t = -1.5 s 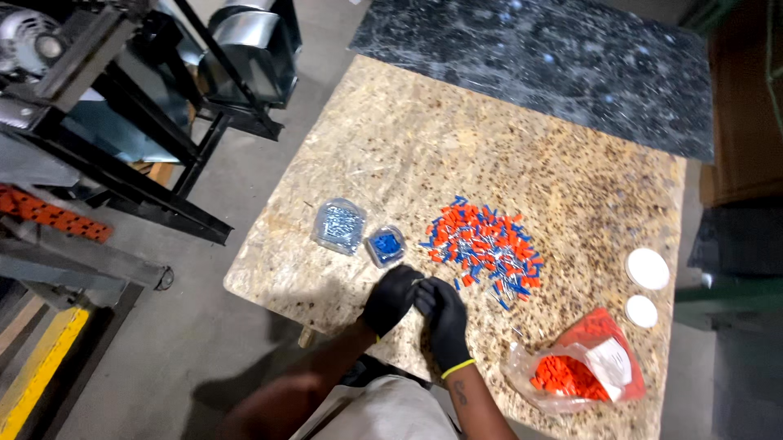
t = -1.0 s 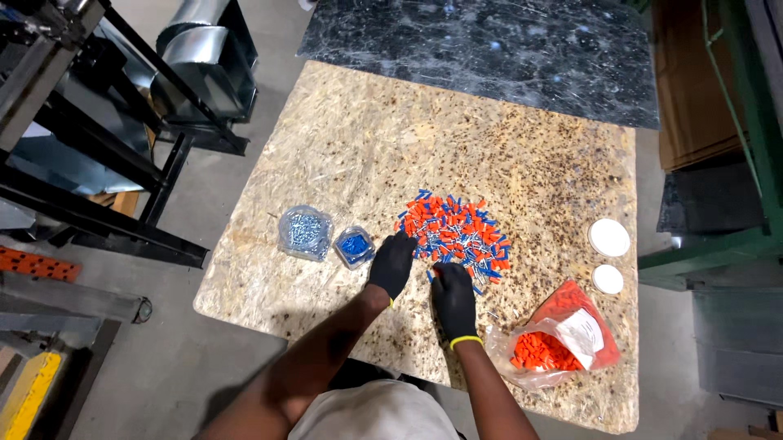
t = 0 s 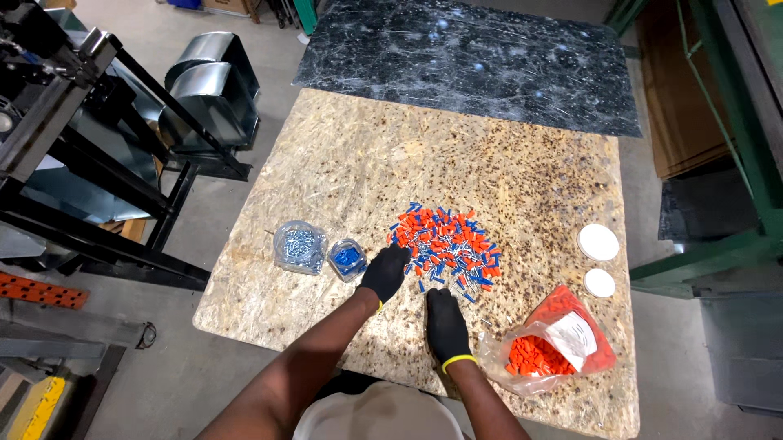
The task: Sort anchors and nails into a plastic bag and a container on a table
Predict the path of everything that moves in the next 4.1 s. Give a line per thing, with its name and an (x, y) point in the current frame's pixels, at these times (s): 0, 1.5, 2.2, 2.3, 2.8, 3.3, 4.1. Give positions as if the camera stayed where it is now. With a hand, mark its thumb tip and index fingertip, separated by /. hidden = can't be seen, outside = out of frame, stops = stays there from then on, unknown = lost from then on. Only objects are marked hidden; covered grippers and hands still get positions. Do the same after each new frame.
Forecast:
first bunch of orange plastic anchors: hidden (446, 331) (446, 330) (446, 330) (444, 327) (444, 329) (477, 366)
left hand: (403, 267)/(409, 256) (417, 272)/(431, 260) (436, 271)/(433, 260) (425, 276)/(437, 268) (442, 289)/(447, 285) (420, 265)/(419, 261) (443, 326)/(451, 323)
right hand: (430, 307)/(430, 288) (459, 323)/(446, 311) (462, 322)/(445, 312) (462, 323)/(445, 313) (461, 320)/(445, 307) (462, 321)/(447, 308) (492, 360)/(481, 345)

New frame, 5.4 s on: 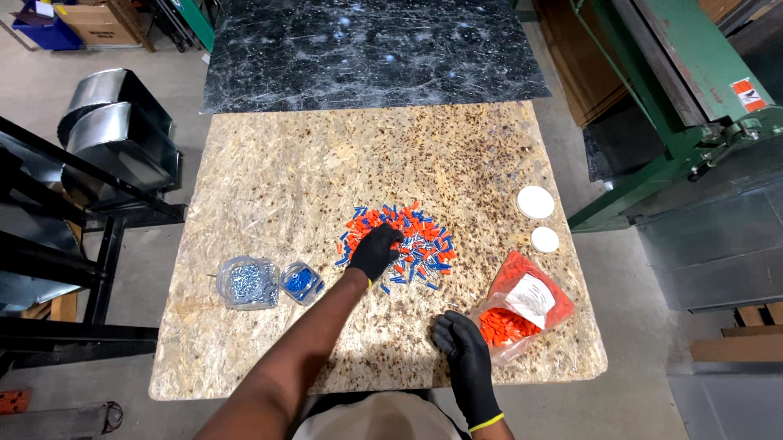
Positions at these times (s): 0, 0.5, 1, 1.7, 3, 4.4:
second bunch of orange plastic anchors: (395, 246) (384, 236) (406, 270) (492, 338) hidden hidden
left hand: (399, 253)/(401, 236) (387, 244)/(390, 241) (402, 267)/(404, 260) (427, 265)/(433, 264) (392, 274)/(379, 292) (392, 268)/(388, 271)
right hand: (457, 326)/(447, 314) (443, 311)/(431, 301) (432, 283)/(415, 276) (505, 326)/(489, 313) (446, 313)/(443, 308) (413, 307)/(409, 297)

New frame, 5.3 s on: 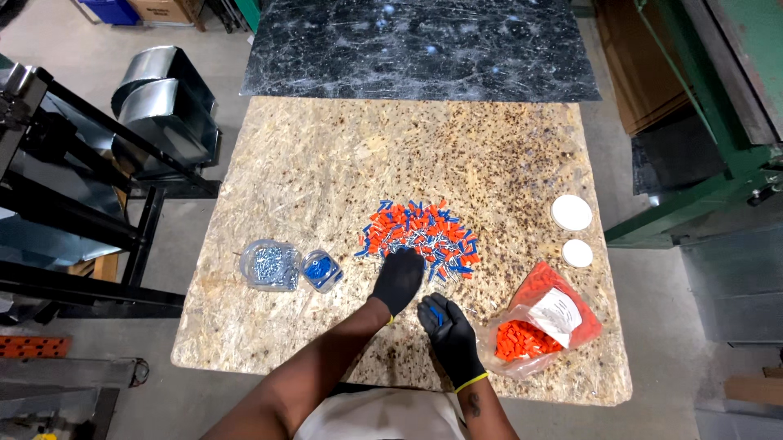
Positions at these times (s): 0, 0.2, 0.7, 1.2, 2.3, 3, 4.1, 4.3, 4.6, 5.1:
bunch of blue plastic anchors: (437, 317) (442, 319) (437, 317) (428, 323) (426, 325) (414, 325) (335, 261) (331, 263) hidden hidden
left hand: (416, 266)/(418, 268) (445, 299)/(432, 307) (396, 294)/(397, 300) (385, 280)/(397, 262) (387, 275)/(393, 257) (380, 297)/(383, 274) (335, 306)/(342, 309) (335, 307)/(342, 312) (337, 308)/(340, 316) (376, 276)/(377, 255)
right hand: (450, 304)/(434, 295) (454, 306)/(437, 292) (442, 309)/(433, 298) (439, 312)/(421, 305) (435, 312)/(421, 306) (424, 310)/(407, 305) (349, 238)/(334, 243) (346, 237)/(334, 242) (341, 237)/(326, 242) (410, 304)/(402, 302)

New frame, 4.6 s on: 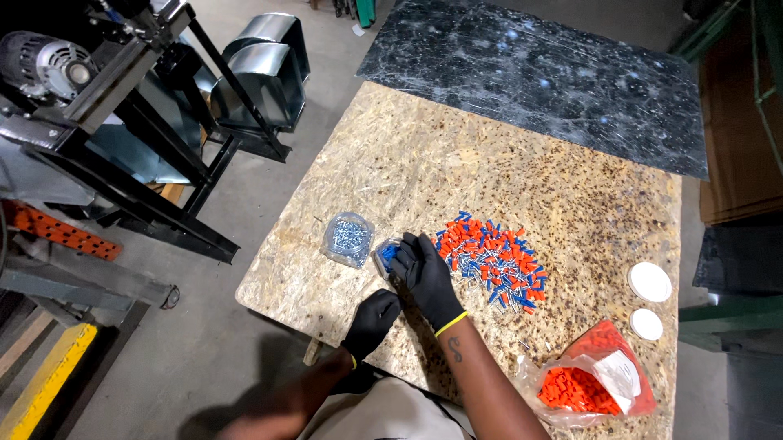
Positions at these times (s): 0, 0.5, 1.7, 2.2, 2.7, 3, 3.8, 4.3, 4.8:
third bunch of orange plastic anchors: hidden hidden (448, 253) (447, 255) (455, 257) (481, 303) (470, 330) stops
left hand: (401, 300)/(401, 309) (440, 283)/(447, 263) (445, 255)/(454, 248) (446, 261)/(453, 260) (459, 261)/(461, 256) (490, 313)/(500, 301) (458, 275)/(455, 270) (469, 287)/(469, 269) (463, 275)/(468, 271)
right hand: (423, 235)/(404, 235) (469, 320)/(460, 315) (473, 325)/(456, 320) (472, 325)/(456, 320) (476, 311)/(462, 304) (485, 310)/(473, 299) (485, 321)/(467, 309) (490, 324)/(474, 311) (490, 330)/(475, 316)

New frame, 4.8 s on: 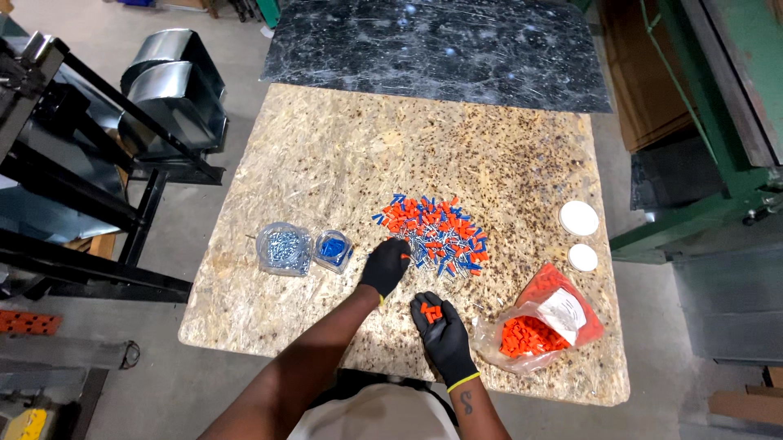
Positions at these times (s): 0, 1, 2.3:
third bunch of orange plastic anchors: (431, 312) (436, 307) (521, 349)
left hand: (407, 257)/(411, 252) (403, 265)/(407, 254) (409, 301)/(418, 298)
right hand: (446, 302)/(429, 292) (449, 301)/(433, 289) (539, 344)/(530, 327)

